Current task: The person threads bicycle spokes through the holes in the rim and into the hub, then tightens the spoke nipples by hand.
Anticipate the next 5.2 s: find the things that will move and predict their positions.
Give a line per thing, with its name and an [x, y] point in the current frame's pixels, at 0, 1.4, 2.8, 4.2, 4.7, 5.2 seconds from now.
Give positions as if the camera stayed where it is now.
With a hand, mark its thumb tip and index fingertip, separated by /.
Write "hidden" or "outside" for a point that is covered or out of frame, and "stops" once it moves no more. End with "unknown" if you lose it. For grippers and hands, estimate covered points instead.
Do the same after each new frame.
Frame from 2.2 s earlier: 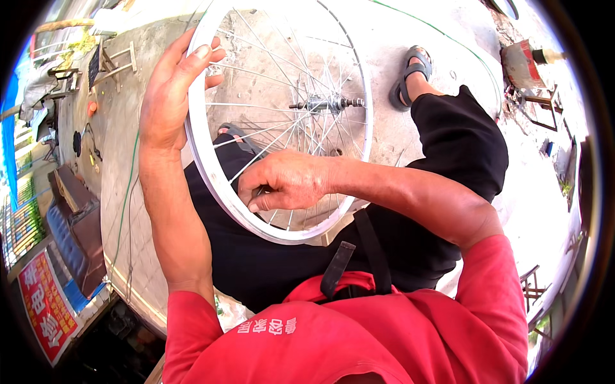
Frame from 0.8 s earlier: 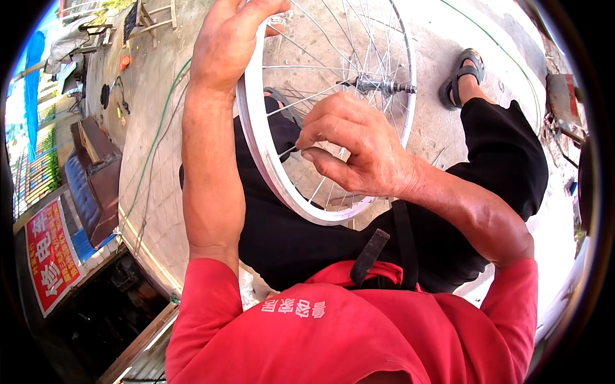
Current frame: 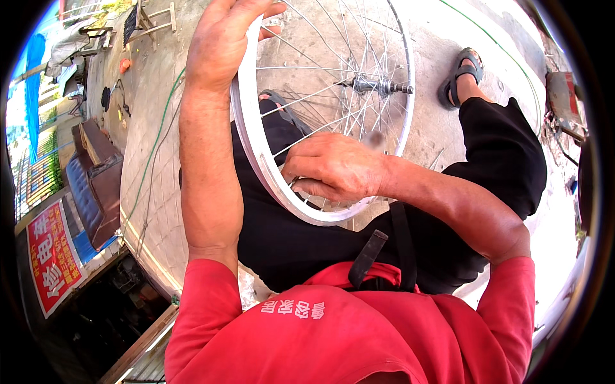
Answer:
silver spoked bicycle wheel: [336, 88] [336, 88] [338, 80] [329, 82] [323, 84] [326, 86]
left hand: outside outside outside [248, 1]/outside [245, 6]/outside [244, 5]/outside
right hand: [300, 190]/[297, 178] [303, 189]/[298, 178] [286, 78]/[281, 59] [277, 160]/[273, 156] [277, 164]/[276, 158] [274, 165]/[277, 161]

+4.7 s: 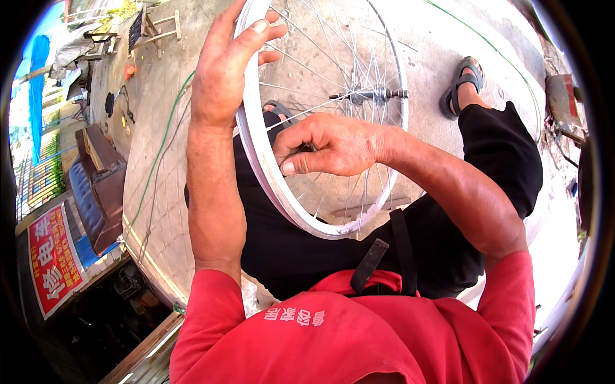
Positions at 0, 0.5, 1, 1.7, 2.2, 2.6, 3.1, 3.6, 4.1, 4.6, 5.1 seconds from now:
silver spoked bicycle wheel: [332, 100] [334, 101] [336, 101] [336, 103] [339, 95] [346, 114] [336, 103] [336, 102] [339, 96] [331, 99] [327, 106]
left hand: [257, 21]/[252, 1] [257, 20]/[255, 2] [256, 18]/[258, 1] [254, 17]/outside [252, 17]/outside [297, 52]/[274, 7] [262, 32]/[254, 2] [251, 14]/outside [248, 7]/outside [239, 19]/outside [240, 16]/outside
right hand: [287, 177]/[285, 171] [284, 178]/[287, 174] [284, 180]/[284, 174] [280, 175]/[280, 171] [284, 162]/[279, 157] [289, 50]/[283, 56] [308, 45]/[305, 35] [316, 191]/[303, 176] [285, 195]/[280, 185] [285, 199]/[278, 191] [285, 198]/[281, 187]

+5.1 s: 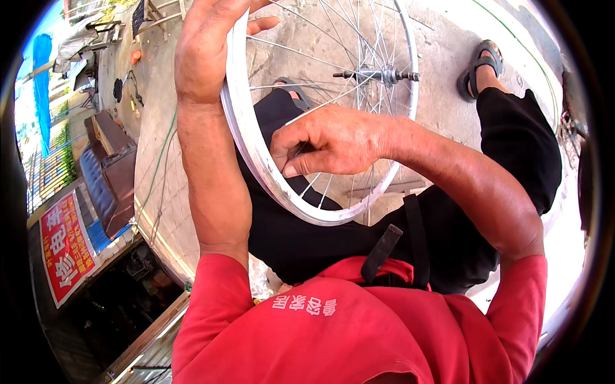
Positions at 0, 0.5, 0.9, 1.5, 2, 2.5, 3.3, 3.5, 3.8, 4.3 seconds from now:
silver spoked bicycle wheel: [336, 81] [336, 83] [335, 85] [337, 81] [335, 81] [346, 113] [336, 85] [342, 81] stops
right hand: [291, 179]/[288, 167] [287, 179]/[285, 172] [289, 176]/[289, 170] [290, 178]/[288, 171] [300, 172]/[291, 165] [278, 90]/[276, 82] [370, 190]/[374, 180] [326, 190]/[319, 181] [314, 186]/[306, 176] [310, 185]/[306, 179]

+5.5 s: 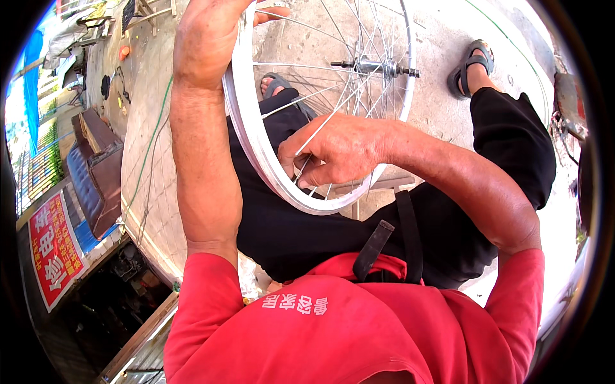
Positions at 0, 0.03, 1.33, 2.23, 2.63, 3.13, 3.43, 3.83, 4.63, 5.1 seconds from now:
silver spoked bicycle wheel: [334, 73] [334, 73] [335, 71] [344, 64] [345, 64] [343, 62] [346, 61] [348, 60] [377, 74] [371, 79]
right hand: [301, 184]/[295, 179] [302, 184]/[296, 179] [303, 182]/[294, 175] [331, 199]/[325, 191] [330, 199]/[330, 191] [329, 197]/[329, 192] [329, 197]/[328, 192] [328, 197]/[328, 190] [302, 75]/[304, 78] [302, 66]/[293, 69]

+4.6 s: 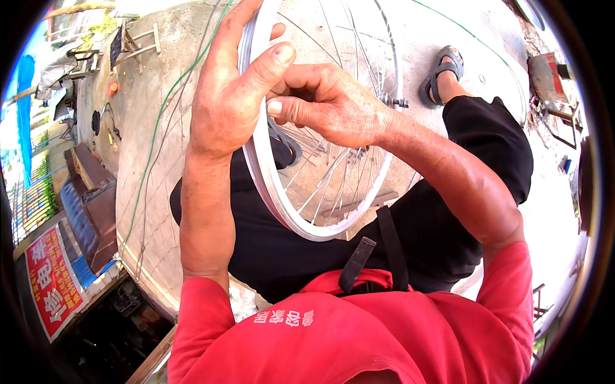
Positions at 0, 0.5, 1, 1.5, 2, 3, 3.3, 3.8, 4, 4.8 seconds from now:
left hand: [284, 47]/outside [271, 37]/outside [271, 37]/[266, 0] [265, 26]/outside [265, 24]/outside [262, 30]/[254, 4] [261, 31]/[253, 4] [250, 30]/[250, 3] [253, 22]/outside [245, 24]/[251, 4]
right hand: [270, 116]/[274, 118] [270, 107]/[264, 110] [329, 207]/[319, 199] [291, 189]/[279, 170] [276, 189]/[271, 175] [272, 187]/[272, 177] [273, 181]/[271, 176] [310, 211]/[299, 201] [304, 220]/[292, 207] [301, 219]/[294, 212]

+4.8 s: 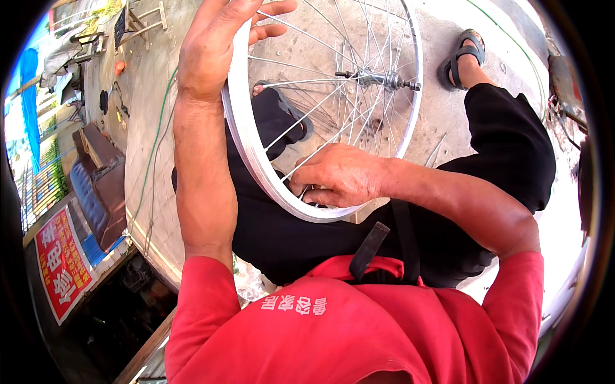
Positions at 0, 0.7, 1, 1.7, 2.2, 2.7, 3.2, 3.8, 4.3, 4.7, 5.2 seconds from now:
silver spoked bicycle wheel: [338, 83] [338, 84] [337, 82] [338, 83] [337, 83] [337, 84] [337, 82] [343, 79] [341, 83] [326, 97] [322, 95]
right hand: [308, 200]/[301, 192] [309, 201]/[304, 192] [310, 201]/[303, 194] [308, 183]/[299, 168] [297, 184]/[292, 172] [296, 185]/[290, 172] [296, 184]/[288, 171] [295, 171]/[289, 159] [259, 86]/[258, 88] [244, 71]/[250, 85] [305, 125]/[296, 109]

